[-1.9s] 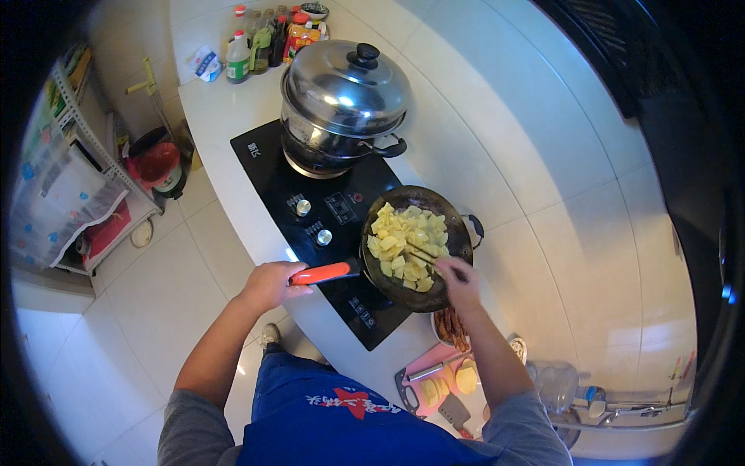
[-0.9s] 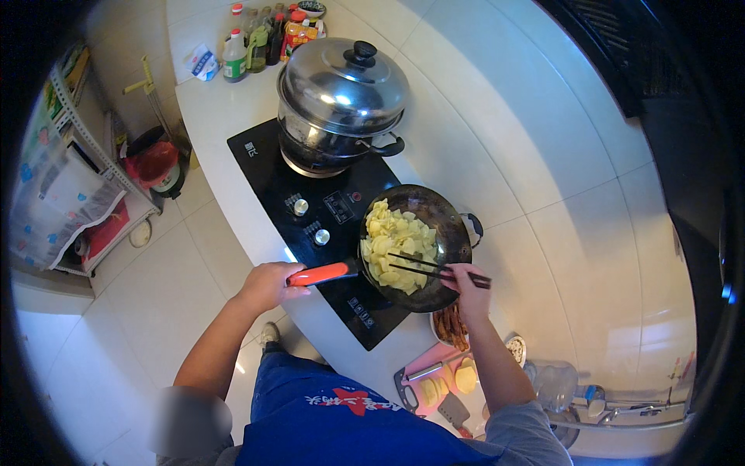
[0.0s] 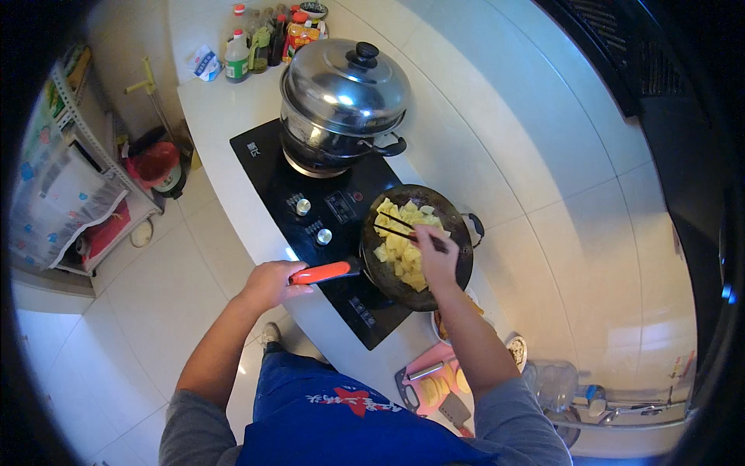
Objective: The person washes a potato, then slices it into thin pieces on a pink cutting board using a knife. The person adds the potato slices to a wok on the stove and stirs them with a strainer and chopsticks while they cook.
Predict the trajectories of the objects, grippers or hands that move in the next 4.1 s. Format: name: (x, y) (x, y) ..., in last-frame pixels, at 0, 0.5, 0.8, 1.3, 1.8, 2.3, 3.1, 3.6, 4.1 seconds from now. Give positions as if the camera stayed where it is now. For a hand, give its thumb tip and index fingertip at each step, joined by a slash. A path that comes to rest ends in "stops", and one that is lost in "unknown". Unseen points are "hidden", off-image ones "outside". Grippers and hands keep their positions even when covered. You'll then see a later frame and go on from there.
pair of dark chopsticks: (411, 233) (469, 277) (482, 276) (442, 256) (421, 263) (425, 283) (453, 252) (427, 265) (471, 283)
right hand: (419, 233)/(416, 231) (477, 269)/(473, 270) (488, 267)/(485, 268) (467, 252)/(460, 254) (424, 261)/(424, 261) (413, 282)/(415, 275) (470, 248)/(467, 249) (433, 266)/(432, 264) (478, 278)/(476, 279)

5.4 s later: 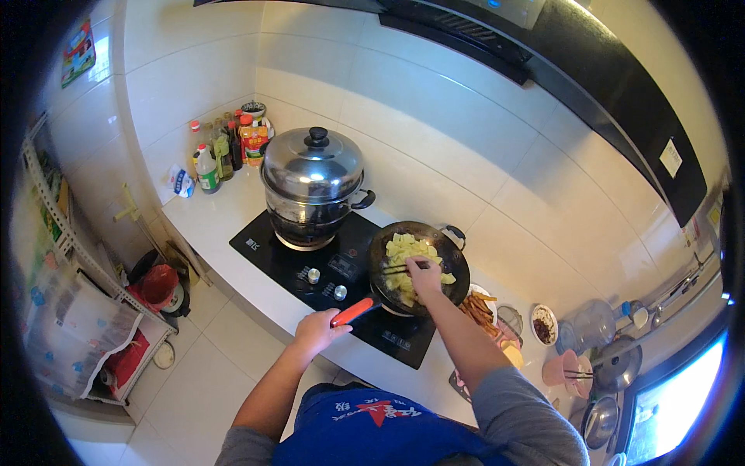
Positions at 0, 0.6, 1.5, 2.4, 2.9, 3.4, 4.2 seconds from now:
pair of dark chopsticks: (404, 268) (420, 245) (464, 270) (440, 279) (429, 278) (405, 248) (428, 246)
pile of thin potato slices: (411, 263) (409, 276) (412, 276) (399, 272) (401, 272) (397, 275) (414, 280)
right hand: (407, 260)/(408, 262) (413, 242)/(415, 242) (470, 259)/(468, 261) (447, 267)/(445, 270) (435, 269)/(434, 272) (411, 245)/(409, 245) (434, 235)/(432, 239)

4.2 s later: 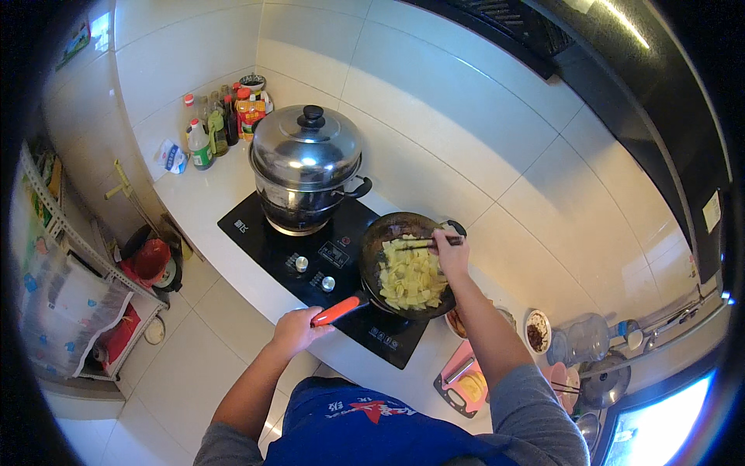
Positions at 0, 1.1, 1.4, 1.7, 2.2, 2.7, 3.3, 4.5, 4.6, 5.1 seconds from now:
pair of dark chopsticks: (428, 242) (450, 286) (448, 290) (418, 293) (445, 289) (458, 280) (507, 338) (556, 379) (555, 378) (552, 383)
silver stove knob: (328, 283) (328, 283) (328, 283) (328, 283) (328, 283) (328, 283) (326, 284) (306, 267) stops
left hand: (332, 331)/(319, 320) (331, 330)/(320, 320) (331, 332)/(320, 321) (331, 331)/(320, 321) (331, 330)/(320, 320) (330, 331)/(321, 317) (323, 297)/(334, 282) (291, 428)/(285, 419) (300, 437)/(295, 428) (360, 429)/(354, 420)
right hand: (436, 231)/(433, 235) (452, 273)/(452, 278) (456, 277)/(453, 281) (422, 290)/(420, 291) (451, 280)/(451, 282) (460, 277)/(460, 278) (533, 349)/(527, 347) (544, 389)/(545, 382) (542, 391)/(543, 385) (546, 401)/(543, 393)

